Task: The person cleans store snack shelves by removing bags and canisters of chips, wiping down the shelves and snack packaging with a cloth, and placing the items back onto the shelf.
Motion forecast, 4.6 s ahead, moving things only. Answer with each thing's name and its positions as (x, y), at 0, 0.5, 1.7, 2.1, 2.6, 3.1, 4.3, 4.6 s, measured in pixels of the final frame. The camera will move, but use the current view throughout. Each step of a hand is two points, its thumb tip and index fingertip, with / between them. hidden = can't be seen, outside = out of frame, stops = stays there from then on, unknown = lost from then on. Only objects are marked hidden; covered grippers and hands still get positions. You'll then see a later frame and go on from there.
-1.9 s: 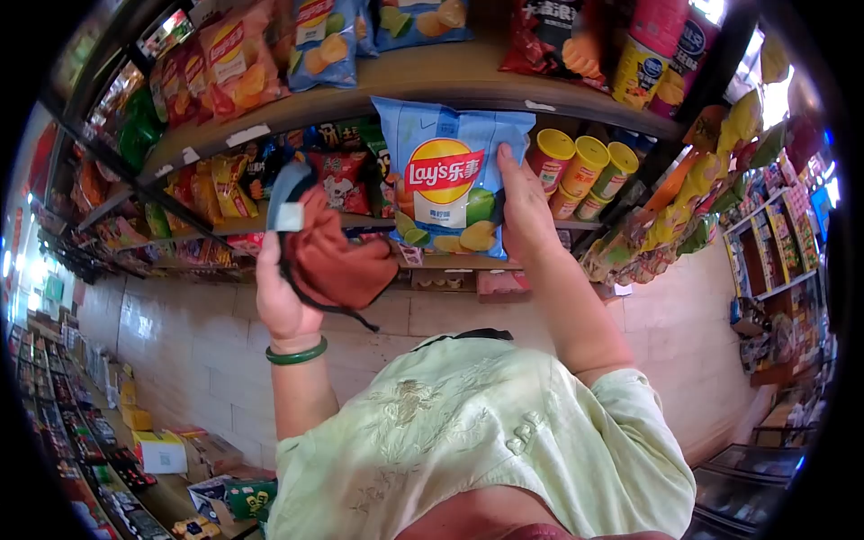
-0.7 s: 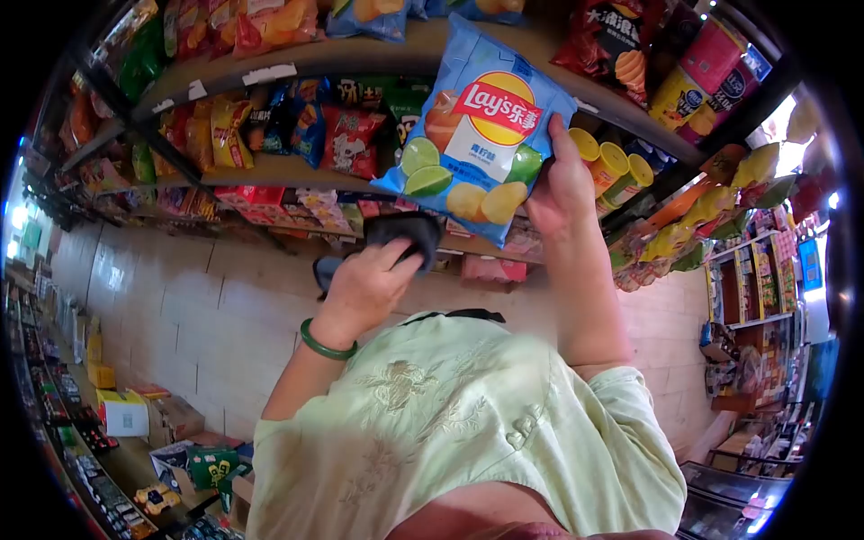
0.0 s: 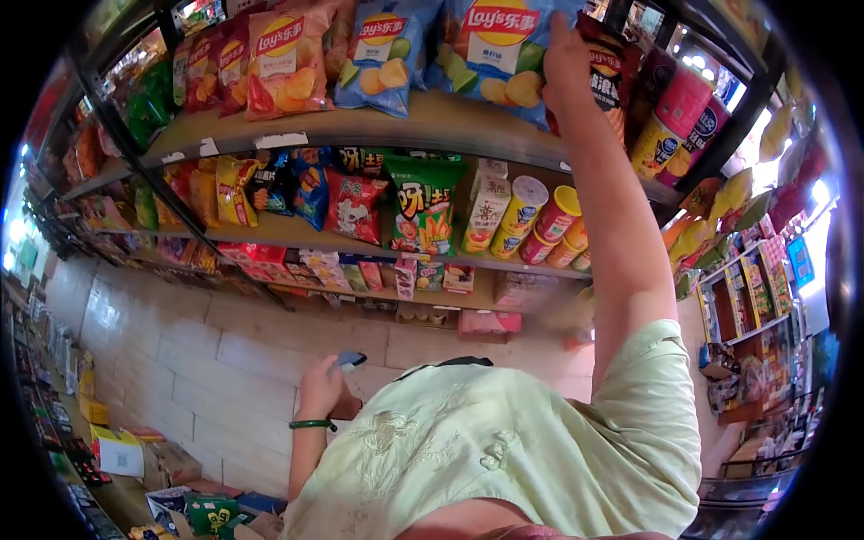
large blue Lay's lime chip bag: (497, 43) (471, 58) (475, 45) stops
reddish-brown and gray cloth: (347, 382) (339, 387) (348, 367) (360, 356) (374, 351) (357, 364) (362, 370) (366, 372)
red and black Lay's chip bag: (607, 74) (607, 74) (607, 74) (607, 74) (607, 74) (597, 92) (582, 82) (598, 74)
left hand: (337, 371)/(336, 359) (330, 374)/(329, 361) (342, 368)/(344, 360) (353, 358)/(355, 349) (370, 351)/(371, 343) (353, 367)/(356, 360) (357, 376)/(358, 364) (359, 378)/(361, 369)
right hand: (561, 16)/(548, 20) (528, 27)/(509, 38) (523, 111)/(548, 86) (605, 207)/(616, 183) (615, 201)/(632, 178) (598, 121)/(630, 106) (592, 71)/(602, 69) (616, 69)/(627, 66)

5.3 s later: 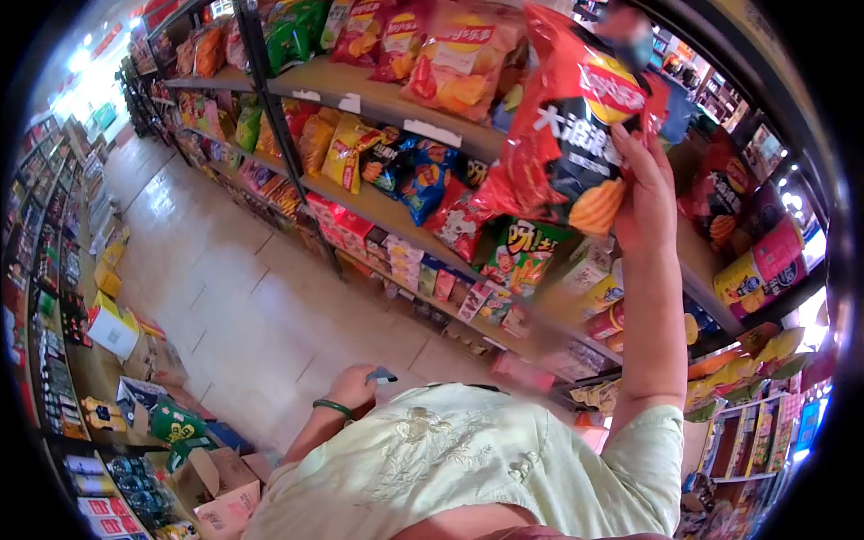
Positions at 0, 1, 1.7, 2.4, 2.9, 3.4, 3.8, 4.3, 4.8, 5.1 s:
reddish-brown and gray cloth: (379, 377) (407, 341) (493, 345) (364, 261) (322, 257) (291, 281) (299, 276) (395, 272) (475, 315) (466, 321)
red and black Lay's chip bag: (578, 132) (523, 242) (530, 247) (426, 147) (376, 26) (363, 38) (353, 29) (365, 33) stops
left hand: (376, 381)/(378, 372) (418, 328)/(418, 302) (486, 310)/(485, 285) (339, 232)/(358, 210) (313, 234)/(326, 218) (281, 263)/(289, 247) (290, 256)/(300, 242) (401, 250)/(413, 241) (479, 301)/(492, 288) (470, 307)/(480, 296)
right hand: (624, 134)/(620, 117) (547, 249)/(559, 235) (575, 282)/(576, 250) (423, 184)/(454, 150) (365, 52)/(407, 26) (347, 51)/(384, 40) (338, 73)/(360, 44) (512, 222)/(523, 201) (715, 229)/(738, 223) (725, 201)/(743, 213)

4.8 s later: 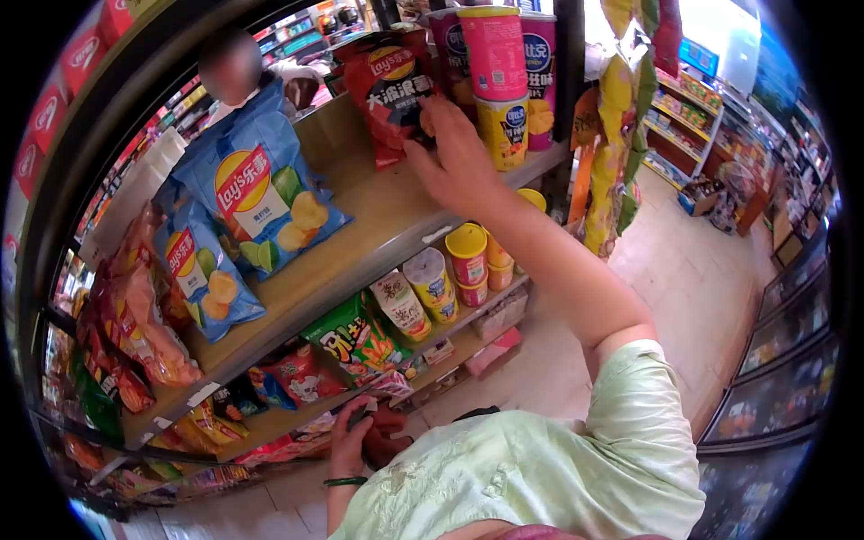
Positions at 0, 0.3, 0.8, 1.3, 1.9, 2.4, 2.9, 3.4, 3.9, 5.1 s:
reddish-brown and gray cloth: (382, 432) (384, 442) (364, 447) (361, 453) (364, 459) (367, 489) (334, 517) outside outside (346, 476)
red and black Lay's chip bag: (396, 97) (395, 96) (381, 97) (377, 98) (345, 170) (278, 301) (143, 409) (97, 410) (101, 413) (99, 401)
left hand: (371, 422)/(367, 403) (373, 433)/(369, 416) (350, 435)/(344, 420) (352, 441)/(347, 427) (357, 445)/(353, 428) (348, 474)/(339, 461) (311, 503)/(305, 493) outside/(282, 535) outside (331, 468)/(327, 458)
right hand: (415, 148)/(426, 106) (406, 96)/(436, 73) (383, 100)/(417, 74) (367, 106)/(396, 97) (363, 171)/(374, 145) (301, 320)/(287, 278) (145, 430)/(140, 386) (101, 425)/(96, 392) (101, 411)/(83, 371) (364, 93)/(381, 77)

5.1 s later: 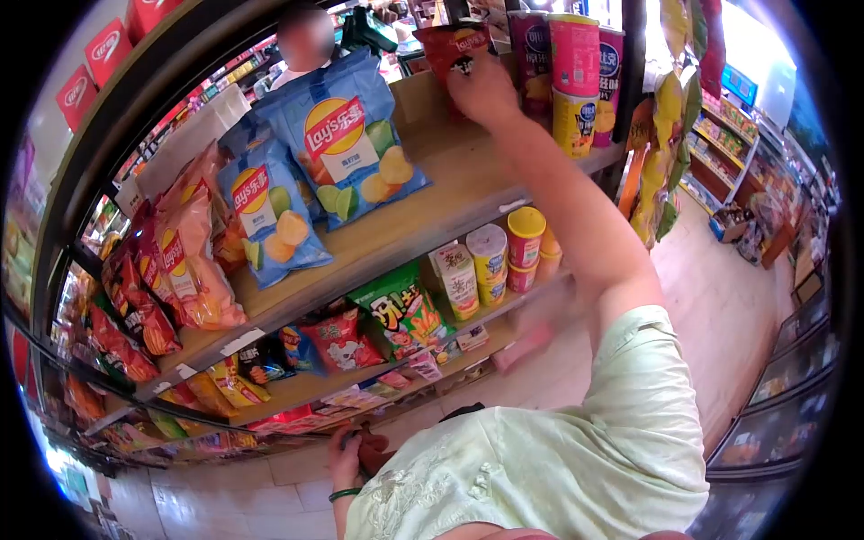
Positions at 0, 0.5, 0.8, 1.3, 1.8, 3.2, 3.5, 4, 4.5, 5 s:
reddish-brown and gray cloth: (371, 450) (390, 469) (390, 473) (383, 472) (370, 477) (548, 384) (558, 342) (480, 177) (462, 188) (442, 149)
red and black Lay's chip bag: (459, 61) (459, 69) (442, 75) (445, 85) (465, 93) (538, 309) (596, 288) (629, 294) (626, 284) (635, 293)
left hand: (358, 439)/(355, 429) (377, 462)/(368, 454) (376, 466)/(369, 458) (370, 463)/(363, 455) (355, 464)/(349, 453) (563, 357)/(545, 329) (547, 331)/(525, 278) (493, 115)/(456, 103) (467, 148)/(450, 151) (449, 114)/(436, 118)
right hand: (456, 71)/(469, 60) (459, 74)/(477, 70) (450, 82)/(472, 79) (463, 72)/(472, 74) (497, 86)/(505, 87) (581, 299)/(547, 277) (630, 290)/(612, 269) (650, 296)/(640, 279) (638, 281)/(632, 270) (643, 293)/(642, 280)

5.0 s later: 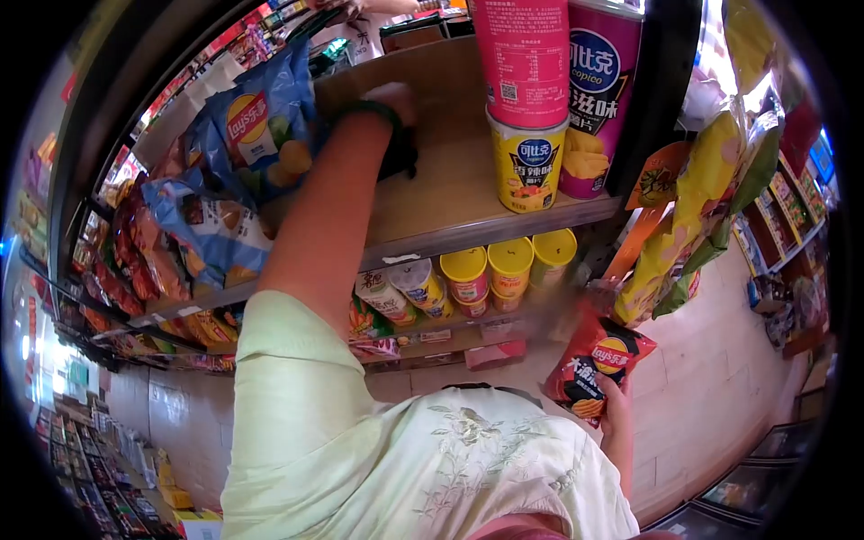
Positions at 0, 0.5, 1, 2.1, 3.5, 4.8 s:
reddish-brown and gray cloth: (398, 148) (456, 128) (419, 192) (406, 64) (409, 134) (462, 134)
red and black Lay's chip bag: (597, 367) (593, 371) (581, 361) (597, 378) (580, 368) (592, 388)
left hand: (409, 108)/(401, 110) (491, 93)/(502, 88) (449, 177)/(479, 168) (471, 53)/(460, 54) (361, 69)/(354, 59) (494, 107)/(510, 98)
right hand: (597, 378)/(609, 358) (593, 379)/(605, 360) (580, 365)/(592, 346) (596, 384)/(613, 366) (580, 373)/(594, 355) (588, 394)/(602, 381)

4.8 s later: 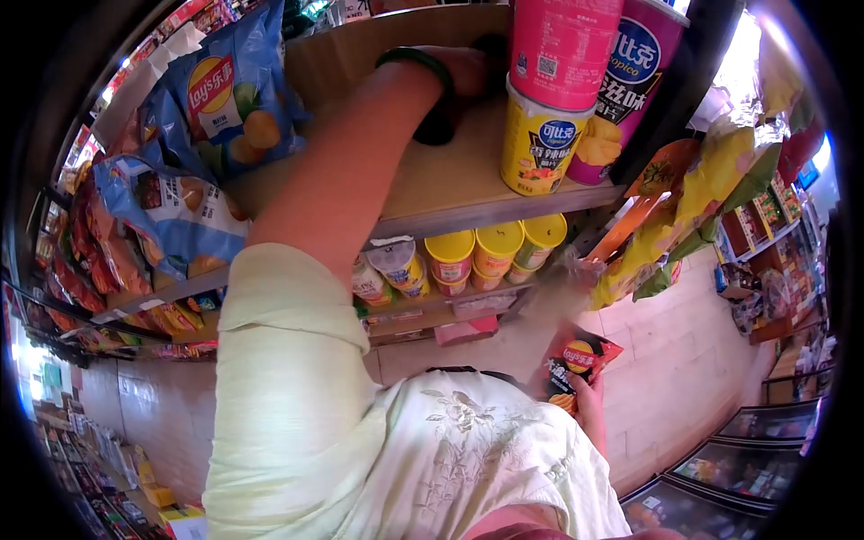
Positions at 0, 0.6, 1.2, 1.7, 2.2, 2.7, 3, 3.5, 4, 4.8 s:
reddish-brown and gray cloth: (452, 105) (418, 162) (414, 172) (462, 176) (332, 203) (437, 187) (462, 347) (340, 412) (334, 461) (361, 446)
red and black Lay's chip bag: (572, 367) (572, 366) (575, 365) (578, 367) (567, 364) (557, 365) (556, 364) (444, 380) (390, 407) (449, 390)
left hand: (490, 80)/(506, 72) (449, 133)/(480, 130) (376, 197)/(412, 174) (431, 187)/(455, 190) (321, 196)/(319, 193) (477, 149)/(485, 147) (452, 287)/(484, 286) (359, 400)/(363, 380) (325, 433)/(338, 410) (348, 409)/(368, 397)
right hand: (570, 374)/(582, 360) (569, 370)/(580, 351) (574, 369)/(583, 350) (576, 373)/(585, 354) (566, 370)/(572, 352) (557, 371)/(566, 353) (557, 379)/(569, 348) (464, 404)/(465, 366) (421, 446)/(424, 380) (439, 449)/(466, 387)

